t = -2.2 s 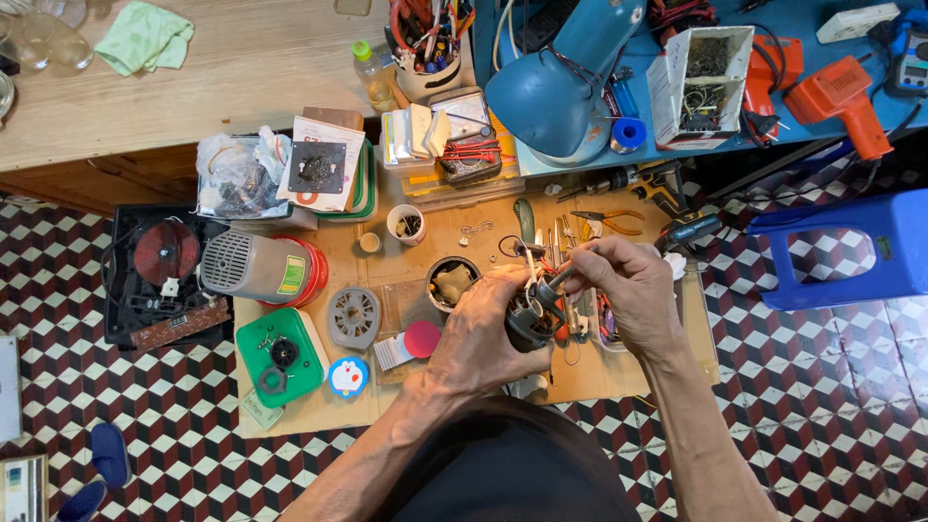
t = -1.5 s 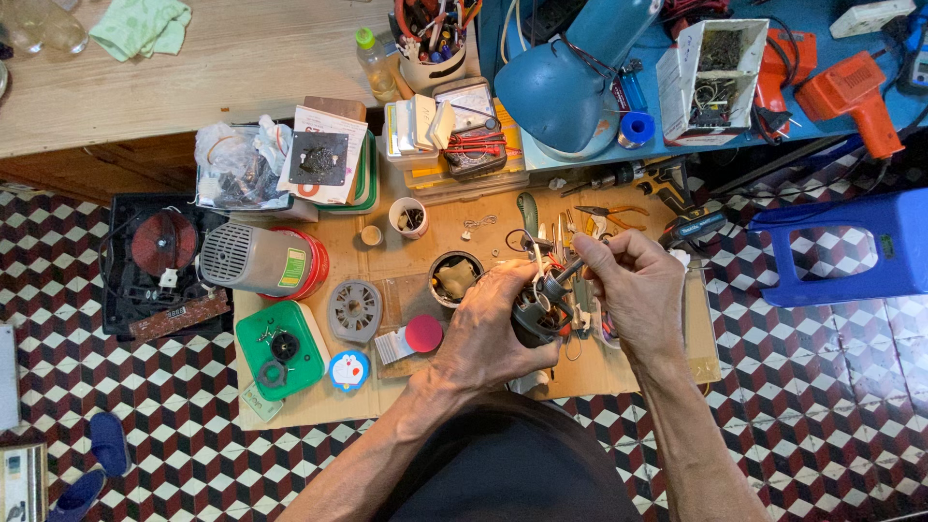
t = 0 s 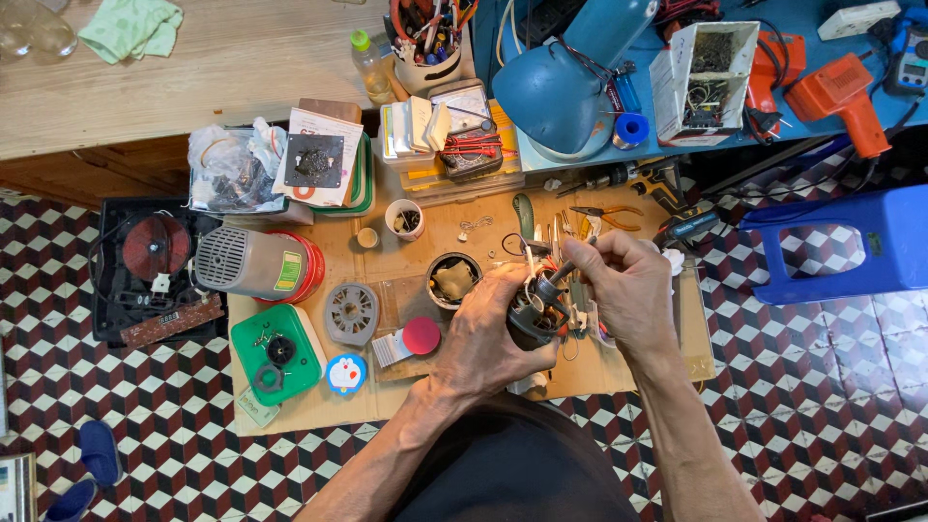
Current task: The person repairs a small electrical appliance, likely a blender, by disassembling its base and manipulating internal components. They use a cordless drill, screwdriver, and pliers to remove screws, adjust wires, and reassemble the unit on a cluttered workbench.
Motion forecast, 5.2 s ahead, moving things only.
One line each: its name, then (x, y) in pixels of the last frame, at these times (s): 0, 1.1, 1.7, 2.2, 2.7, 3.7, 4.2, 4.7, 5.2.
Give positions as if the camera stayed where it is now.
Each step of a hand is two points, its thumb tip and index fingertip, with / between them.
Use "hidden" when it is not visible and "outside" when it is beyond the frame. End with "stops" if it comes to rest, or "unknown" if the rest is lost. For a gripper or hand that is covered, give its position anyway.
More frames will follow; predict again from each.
fan motor with grey stand: (536, 313) (534, 319) (533, 309) (528, 297) (518, 301) (509, 323) (505, 342) (507, 348) (510, 340)
red and black handled long-nose pliers: hidden hidden hidden (616, 289) (614, 211) (614, 279) (587, 262) (577, 298) (556, 258)
left hand: (555, 342)/(531, 271) (559, 348)/(536, 279) (549, 339)/(524, 268) (544, 326)/(519, 257) (535, 336)/(508, 267) (532, 356)/(507, 286) (522, 376)/(507, 300) (513, 385)/(517, 307) (519, 383)/(508, 287)
right hand: (568, 244)/(577, 267) (573, 253)/(581, 270) (588, 297)/(605, 288) (618, 284)/(611, 290) (611, 227)/(594, 230) (614, 288)/(589, 282) (582, 276)/(573, 257) (561, 287)/(551, 283) (549, 279)/(561, 265)

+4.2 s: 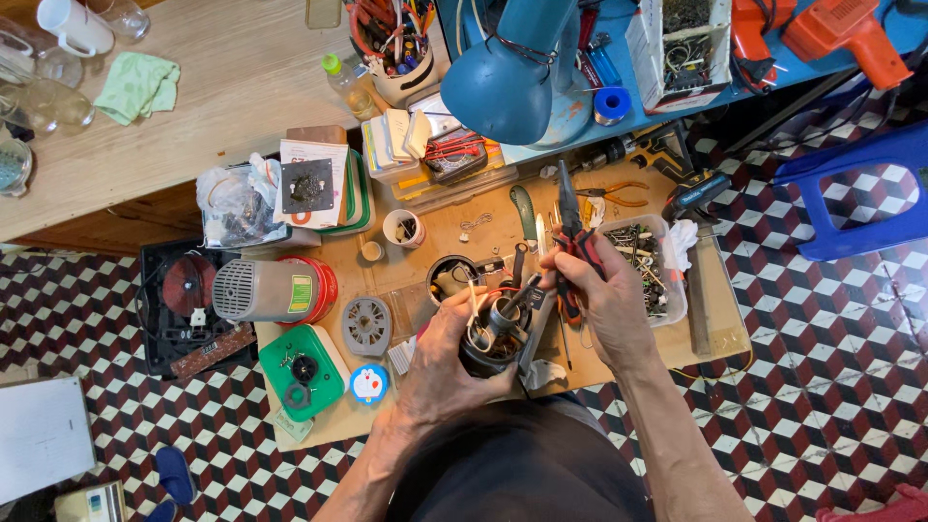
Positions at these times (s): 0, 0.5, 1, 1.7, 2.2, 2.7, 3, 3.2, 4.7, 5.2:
fan motor with grey stand: (494, 335) (499, 341) (497, 332) (506, 329) (512, 311) (516, 306) (525, 298) (523, 297) (514, 310) (540, 308)
red and black handled long-nose pliers: (573, 242) (569, 280) (535, 242) (585, 227) (622, 298) (573, 358) (616, 322) (626, 288) stops
left hand: (516, 367)/(488, 293) (508, 378)/(498, 299) (512, 375)/(485, 280) (521, 376)/(482, 266) (527, 348)/(472, 244) (531, 336)/(482, 236) (532, 334)/(507, 232) (535, 332)/(507, 233) (526, 351)/(511, 234) (551, 357)/(546, 235)
right hand: (566, 258)/(557, 239) (549, 272)/(541, 269) (529, 266)/(543, 250) (566, 251)/(587, 240) (600, 318)/(598, 303) (553, 361)/(550, 349) (597, 340)/(605, 326) (619, 319)/(625, 290) (582, 246)/(574, 248) (614, 255)/(614, 286)

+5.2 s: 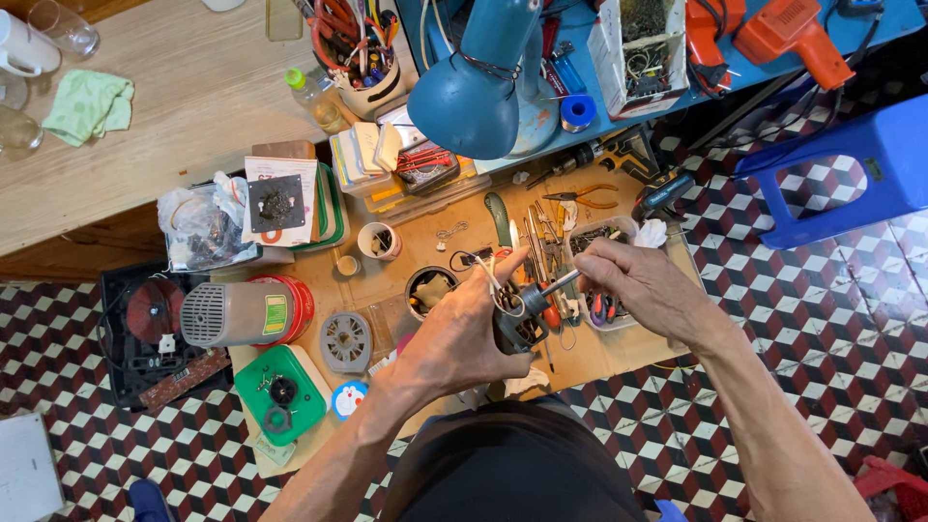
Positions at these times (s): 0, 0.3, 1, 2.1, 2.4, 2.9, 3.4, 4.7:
fan motor with grey stand: (516, 316) (514, 317) (508, 313) (507, 317) (490, 306) (430, 318) (412, 351) (433, 287)
left hand: (529, 364)/(518, 245) (540, 362)/(507, 256) (516, 350)/(498, 262) (525, 370)/(503, 278) (515, 351)/(484, 266) (454, 328)/(415, 285) (365, 319)/(398, 324) (403, 327)/(375, 283)
right hand: (585, 260)/(587, 289) (590, 257)/(610, 304) (615, 248)/(645, 321) (587, 234)/(598, 291) (560, 326)/(559, 312) (475, 381)/(484, 343) (580, 410)/(558, 368) (562, 234)/(557, 205)

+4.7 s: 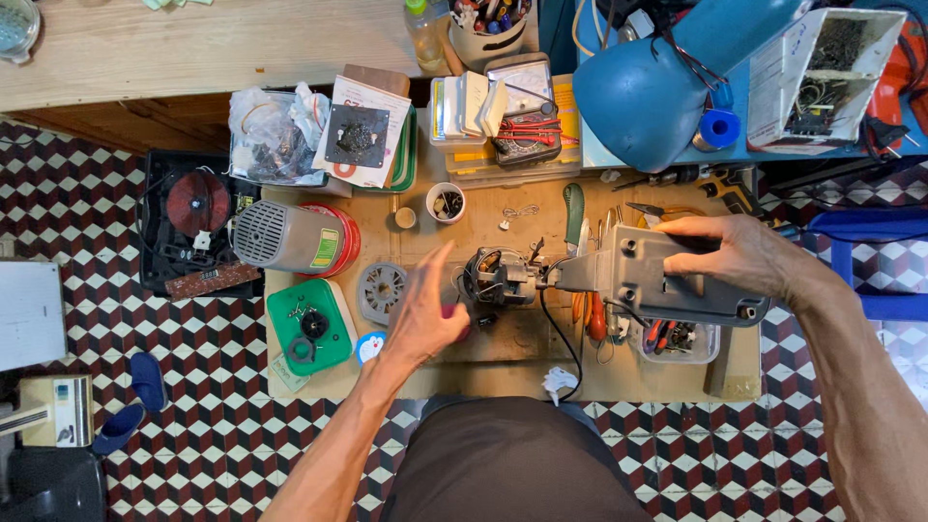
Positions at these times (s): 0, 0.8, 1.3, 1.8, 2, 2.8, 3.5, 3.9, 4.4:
fan motor with grey stand: (505, 278) (516, 296) (508, 297) (507, 297) (508, 293) (506, 288) (514, 281) (518, 279) (525, 284)
purple-handled screwdriver: (651, 331) (651, 331) (651, 331) (651, 331) (651, 331) (651, 331) (702, 358) (543, 277) (623, 299)
left hand: (461, 309)/(443, 255) (506, 319)/(499, 255) (504, 323)/(499, 256) (503, 321)/(497, 255) (510, 321)/(497, 252) (514, 318)/(491, 240) (522, 313)/(493, 242) (529, 309)/(496, 241) (531, 315)/(499, 246)
right hand: (665, 267)/(663, 232) (747, 258)/(757, 224) (660, 348)/(658, 343) (648, 324)/(649, 317) (612, 323)/(616, 315) (677, 317)/(688, 314) (703, 387)/(707, 343) (559, 294)/(553, 269) (642, 322)/(641, 293)

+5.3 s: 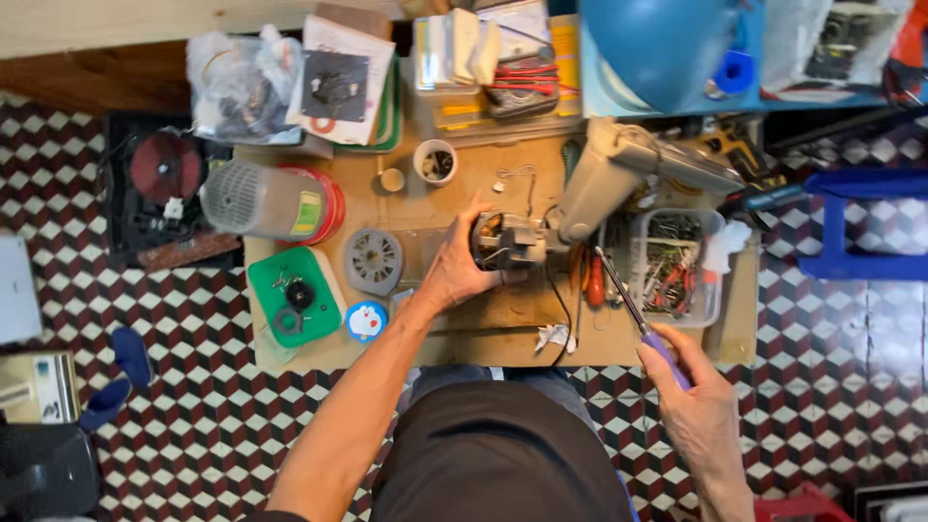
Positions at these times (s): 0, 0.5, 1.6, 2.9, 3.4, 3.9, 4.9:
fan motor with grey stand: (510, 242) (512, 235) (524, 236) (528, 240) (540, 243) (520, 245) (502, 262)
purple-handled screwdriver: (647, 335) (540, 231) (533, 216) (515, 216) (515, 217) (523, 217) (574, 261)
left hand: (523, 279)/(487, 202) (522, 265)/(490, 196) (528, 272)/(504, 196) (515, 244)/(501, 199) (521, 246)/(512, 206) (515, 266)/(497, 203) (501, 286)/(485, 223)
right hand: (644, 354)/(654, 329) (545, 240)/(545, 221) (541, 230)/(567, 226) (525, 232)/(557, 231) (519, 230)/(551, 235) (535, 226)/(567, 210) (578, 277)/(584, 256)

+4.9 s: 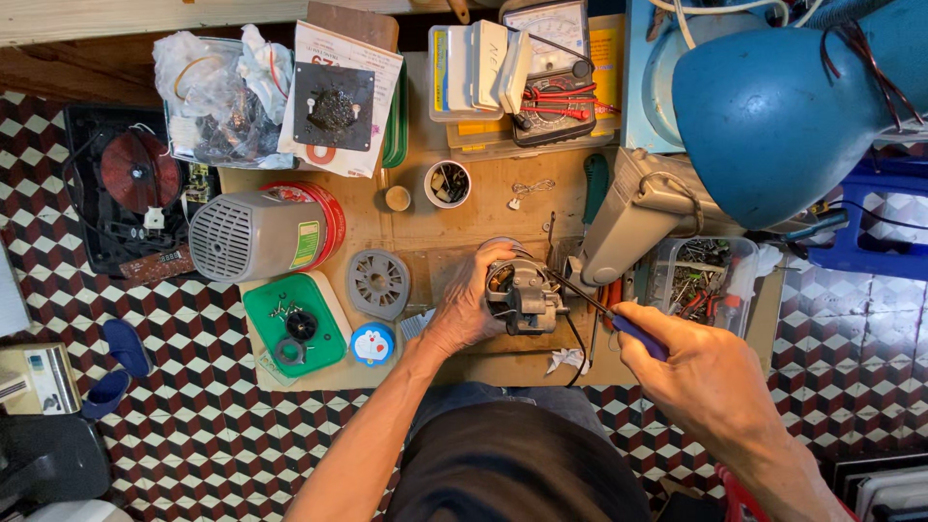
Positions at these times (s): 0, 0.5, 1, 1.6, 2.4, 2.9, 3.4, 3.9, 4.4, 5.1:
fan motor with grey stand: (525, 296) (531, 297) (543, 307) (547, 316) (545, 317) (538, 298) (527, 276) (532, 278) (532, 281) (543, 286)
purple-handled screwdriver: (615, 319) (615, 313) (591, 313) (606, 328) (607, 335) (602, 302) (569, 344) (543, 349) (547, 351) (522, 338)
left hand: (523, 319)/(507, 255) (528, 315)/(511, 256) (536, 332)/(520, 262) (546, 341)/(526, 268) (549, 345)/(525, 270) (534, 321)/(518, 255) (530, 308)/(502, 229) (527, 303)/(507, 232) (531, 309)/(510, 234) (532, 302)/(515, 235)
right hand: (619, 337)/(623, 307) (618, 321)/(621, 299) (636, 366)/(606, 302) (627, 394)/(620, 318) (604, 363)/(616, 335) (601, 316)/(623, 326) (570, 366)/(574, 330) (543, 366)/(551, 345) (547, 364)/(555, 345) (550, 370)/(536, 319)

